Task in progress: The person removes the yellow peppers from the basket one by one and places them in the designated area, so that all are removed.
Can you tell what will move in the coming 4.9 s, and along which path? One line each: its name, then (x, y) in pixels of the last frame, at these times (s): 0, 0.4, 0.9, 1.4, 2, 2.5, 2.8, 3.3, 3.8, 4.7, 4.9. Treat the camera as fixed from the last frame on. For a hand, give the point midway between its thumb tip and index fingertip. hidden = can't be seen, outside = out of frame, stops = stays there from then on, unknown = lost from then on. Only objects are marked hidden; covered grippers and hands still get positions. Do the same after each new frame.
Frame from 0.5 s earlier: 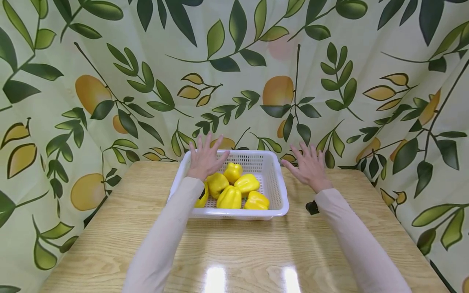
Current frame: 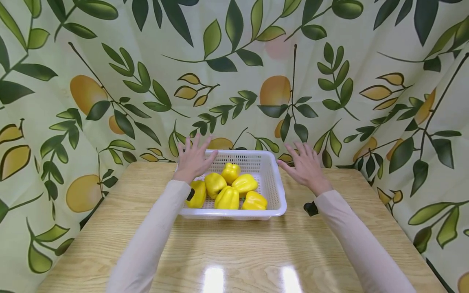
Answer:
right hand: (286, 153) (281, 159) (273, 166) (267, 176) (260, 184) (254, 192) (252, 194) (251, 198) stops

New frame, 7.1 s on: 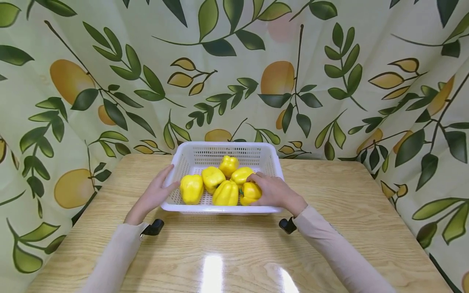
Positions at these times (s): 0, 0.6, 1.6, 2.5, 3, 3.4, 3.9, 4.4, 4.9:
yellow bell pepper: (252, 193) (250, 190) (256, 176) (275, 161) (286, 159) (293, 160) (295, 161) (298, 163) (299, 165)
right hand: (249, 195) (248, 192) (255, 177) (275, 159) (286, 156) (295, 155) (298, 155) (303, 156) (302, 160)

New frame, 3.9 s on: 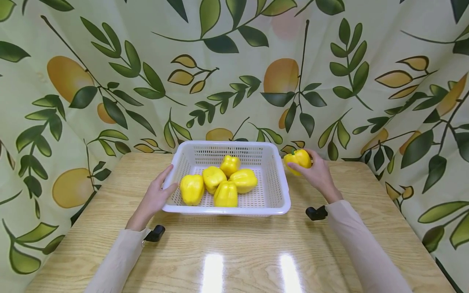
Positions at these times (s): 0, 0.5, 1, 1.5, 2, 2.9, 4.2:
right hand: (301, 156) (306, 157) (305, 160) (306, 163) (308, 165) (309, 164) (299, 161)

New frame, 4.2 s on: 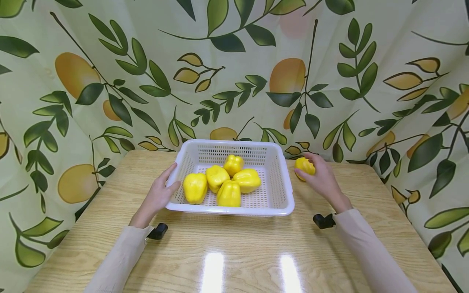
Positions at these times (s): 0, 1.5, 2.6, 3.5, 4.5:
right hand: (304, 162) (269, 176) (239, 192) (229, 191) (235, 194)

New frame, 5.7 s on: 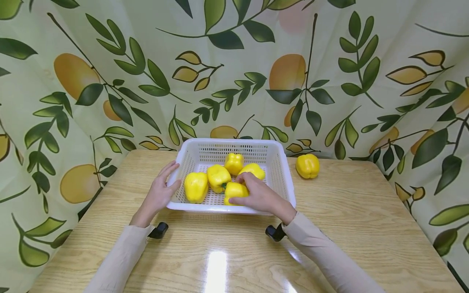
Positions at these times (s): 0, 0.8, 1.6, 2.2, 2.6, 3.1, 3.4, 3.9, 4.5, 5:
yellow bell pepper: (236, 194) (237, 189) (251, 180) (262, 180) (266, 177) (274, 172) (279, 168) (289, 165) (303, 165) (310, 165)
right hand: (234, 192) (234, 187) (250, 177) (261, 173) (267, 176) (278, 169) (283, 164) (294, 161) (308, 161) (315, 161)

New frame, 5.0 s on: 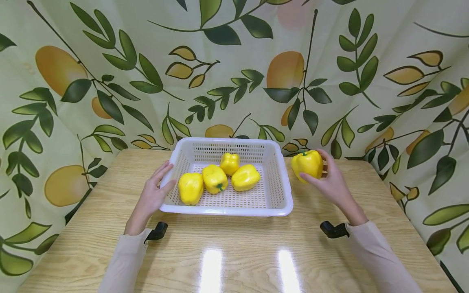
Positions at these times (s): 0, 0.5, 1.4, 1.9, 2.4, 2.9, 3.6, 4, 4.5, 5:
yellow bell pepper: (308, 165) (317, 165) (328, 163) (332, 162) (329, 163) stops
right hand: (313, 161) (323, 159) (338, 157) (340, 155) (338, 156) (337, 159) (337, 160) (336, 160) (337, 160) (335, 157)

